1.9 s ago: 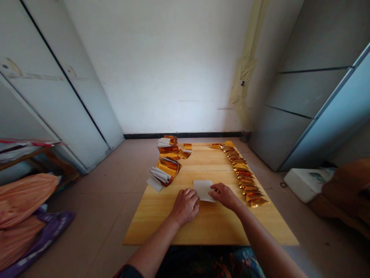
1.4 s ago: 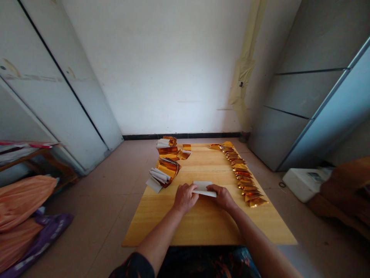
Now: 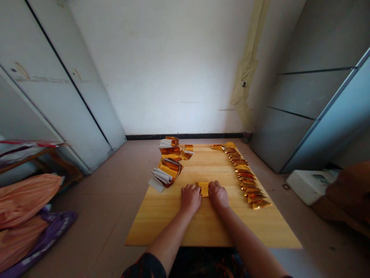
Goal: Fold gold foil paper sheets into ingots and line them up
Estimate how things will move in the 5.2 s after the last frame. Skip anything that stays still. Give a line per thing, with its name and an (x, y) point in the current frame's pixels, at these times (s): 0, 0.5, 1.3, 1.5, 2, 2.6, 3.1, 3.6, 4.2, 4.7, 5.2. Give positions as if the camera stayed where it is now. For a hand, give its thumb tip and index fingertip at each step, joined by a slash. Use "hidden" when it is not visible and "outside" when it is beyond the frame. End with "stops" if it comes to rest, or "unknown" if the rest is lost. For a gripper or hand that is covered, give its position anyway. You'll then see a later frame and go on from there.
gold foil paper sheet with white back: (204, 189) (204, 191) (205, 194) (203, 194) (205, 195) stops
left hand: (199, 193)/(200, 192) (200, 196)/(201, 194) (203, 188)/(203, 184) (203, 188)/(201, 191) (204, 191)/(203, 193) (204, 194)/(205, 195) (197, 194)/(204, 186) (201, 194)/(203, 194) (203, 200)/(203, 197) (199, 201)/(205, 196) (201, 207)/(204, 195)
right hand: (211, 186)/(210, 189) (212, 193)/(208, 185) (213, 192)/(207, 182) (211, 190)/(209, 180) (211, 186)/(210, 187) (211, 188)/(212, 185) (210, 188)/(211, 191) (211, 188)/(211, 188) (208, 199)/(209, 184) (220, 201)/(214, 186) (217, 199)/(212, 191)

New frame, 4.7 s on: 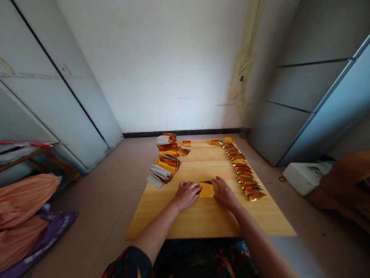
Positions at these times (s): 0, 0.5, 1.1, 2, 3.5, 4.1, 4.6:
left hand: (197, 195)/(203, 190) (200, 201)/(203, 190) (199, 193)/(199, 193) (194, 184)/(196, 185) stops
right hand: (218, 194)/(212, 181) (215, 193)/(210, 186) (210, 192)/(207, 193) (210, 184)/(210, 187) (209, 184)/(212, 186) (211, 182)/(212, 184) (210, 181)/(212, 182)

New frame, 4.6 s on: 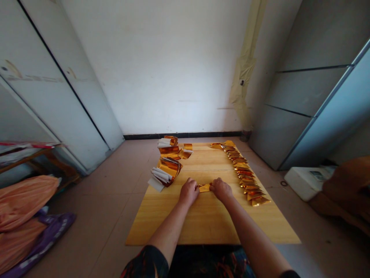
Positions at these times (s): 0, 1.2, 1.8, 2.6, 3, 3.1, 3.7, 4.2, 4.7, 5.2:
left hand: (196, 187)/(196, 190) (196, 193)/(201, 192) (197, 189)/(197, 191) (195, 191)/(198, 190) (197, 190)/(197, 191) (197, 190)/(197, 191) (197, 193)/(200, 187) (200, 196)/(202, 188) stops

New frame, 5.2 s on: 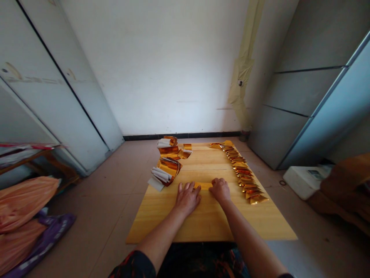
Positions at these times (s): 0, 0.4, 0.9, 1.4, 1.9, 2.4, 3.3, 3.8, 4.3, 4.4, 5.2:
left hand: (199, 196)/(201, 187) (199, 196)/(201, 187) (197, 198)/(199, 188) (193, 199)/(193, 188) (196, 189)/(197, 182) (196, 188)/(199, 187) (196, 187)/(199, 187) (197, 191)/(201, 191) (198, 190)/(201, 192) (198, 189)/(200, 191) (196, 187)/(196, 189)
right hand: (213, 188)/(212, 184) (214, 185)/(208, 182) (205, 189)/(202, 191) (205, 190)/(202, 190) (209, 190)/(205, 181) (210, 186)/(207, 186) (210, 185)/(208, 186) (210, 188)/(208, 191) (213, 187)/(211, 190) (213, 186)/(212, 190) (213, 185)/(214, 187)

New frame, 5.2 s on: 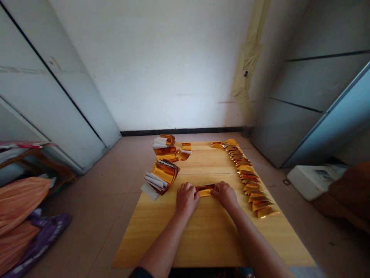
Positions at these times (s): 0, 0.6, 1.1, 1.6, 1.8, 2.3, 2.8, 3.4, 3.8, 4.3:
left hand: (196, 193)/(195, 195) (200, 194)/(200, 195) (200, 199)/(202, 200) (200, 200)/(202, 200) (200, 201)/(202, 200) (201, 201)/(203, 201) (201, 201)/(202, 202) (199, 199)/(203, 196) (199, 199)/(203, 196) (194, 196)/(198, 186)

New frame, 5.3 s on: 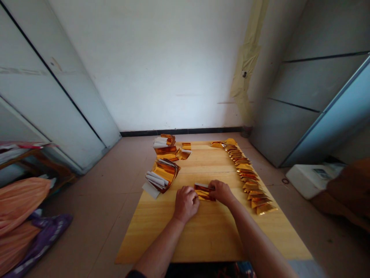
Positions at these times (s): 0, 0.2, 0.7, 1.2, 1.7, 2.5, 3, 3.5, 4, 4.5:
left hand: (195, 197)/(197, 199) (196, 196)/(196, 196) (194, 196)/(198, 187) (194, 196)/(198, 186) (194, 195)/(195, 195) (194, 195)/(197, 184) (195, 195)/(199, 189) stops
right hand: (213, 193)/(210, 191) (211, 192)/(210, 193) (212, 197)/(209, 194) (211, 195)/(207, 194) (214, 191)/(211, 190) (213, 197)/(209, 197) (214, 198)/(208, 195) (214, 199)/(210, 199) (214, 200)/(211, 199) (213, 197)/(207, 192)

